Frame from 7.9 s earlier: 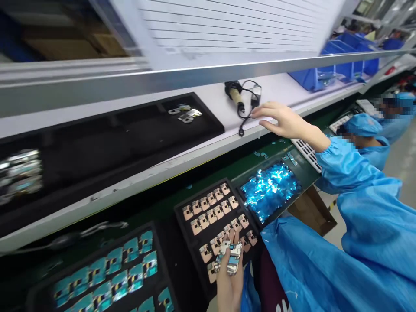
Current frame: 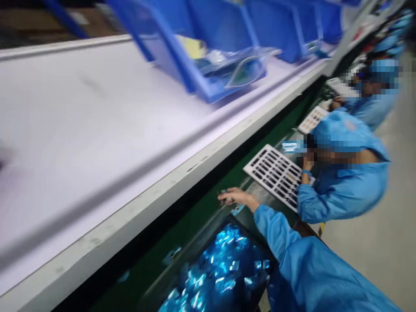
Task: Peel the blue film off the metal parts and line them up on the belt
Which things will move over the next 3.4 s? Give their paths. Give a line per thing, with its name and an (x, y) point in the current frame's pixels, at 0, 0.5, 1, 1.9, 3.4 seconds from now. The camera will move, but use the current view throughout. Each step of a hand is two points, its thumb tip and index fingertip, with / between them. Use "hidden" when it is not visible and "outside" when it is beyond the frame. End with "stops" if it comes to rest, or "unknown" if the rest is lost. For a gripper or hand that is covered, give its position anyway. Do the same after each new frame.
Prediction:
small bunch of blue-filmed metal parts: hidden (237, 223) (274, 219) (266, 221) (271, 226)

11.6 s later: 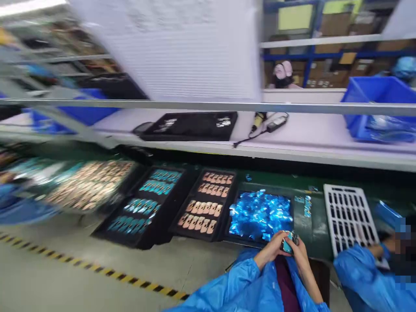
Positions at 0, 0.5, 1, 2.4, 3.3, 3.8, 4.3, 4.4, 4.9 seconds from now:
stack of blue-filmed metal parts: (287, 244) (295, 239) (300, 221) (299, 216) (299, 213) (298, 205) (298, 202) (298, 202) (300, 207)
small bunch of blue-filmed metal parts: (295, 238) hidden hidden (311, 225) (317, 227) (312, 212) (317, 214) stops
left hand: (289, 232)/(289, 235) (286, 226)/(284, 227) (295, 221)/(295, 218) (301, 220)/(300, 211) (299, 214)/(298, 207) (299, 208)/(298, 202) (299, 204)/(299, 198) (300, 204)/(299, 198) (301, 209)/(300, 202)
right hand: (286, 236)/(286, 234) (295, 235)/(293, 235) (299, 221)/(300, 220) (309, 225)/(312, 223) (315, 225)/(317, 224) (311, 214)/(314, 210) (314, 213)/(318, 211) (315, 213)/(319, 210) (316, 217)/(319, 212)

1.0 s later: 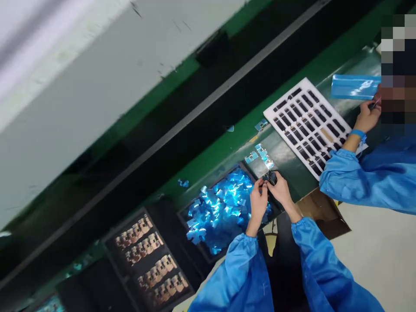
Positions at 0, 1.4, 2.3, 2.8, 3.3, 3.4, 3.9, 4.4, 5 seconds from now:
stack of blue-filmed metal parts: (269, 179) (266, 172) (263, 170) (257, 162) (253, 161) (253, 160) (259, 164) (274, 185) (276, 189)
small bunch of blue-filmed metal parts: hidden (283, 171) (290, 167) (276, 155) (282, 153) (281, 150) (282, 155) (290, 169) (290, 167)
left hand: (264, 184)/(263, 178) (270, 175)/(263, 166) (263, 171)/(259, 164) (260, 165)/(255, 158) (256, 162)/(251, 155) (256, 162)/(251, 154) (261, 166)/(256, 158) (278, 185)/(274, 177) (279, 190)/(276, 181)
right hand: (267, 181)/(269, 176) (281, 173)/(283, 167) (286, 168)/(289, 163) (276, 159)/(276, 151) (279, 155)/(282, 148) (279, 154)/(282, 146) (282, 159)/(282, 150) (290, 170)/(289, 161) (289, 169)/(290, 159)

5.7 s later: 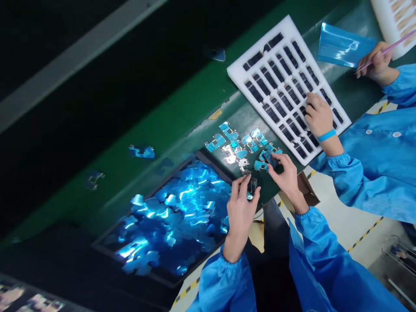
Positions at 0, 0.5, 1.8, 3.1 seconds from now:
stack of blue-filmed metal parts: (252, 186) (251, 187) (273, 185) (255, 182)
left hand: (256, 186)/(252, 176) (255, 187)/(251, 177) (274, 187)/(272, 175) (258, 183)/(257, 178)
right hand: (271, 164)/(271, 155) (266, 166)/(266, 158) (279, 185)/(275, 186) (277, 186)/(274, 180)

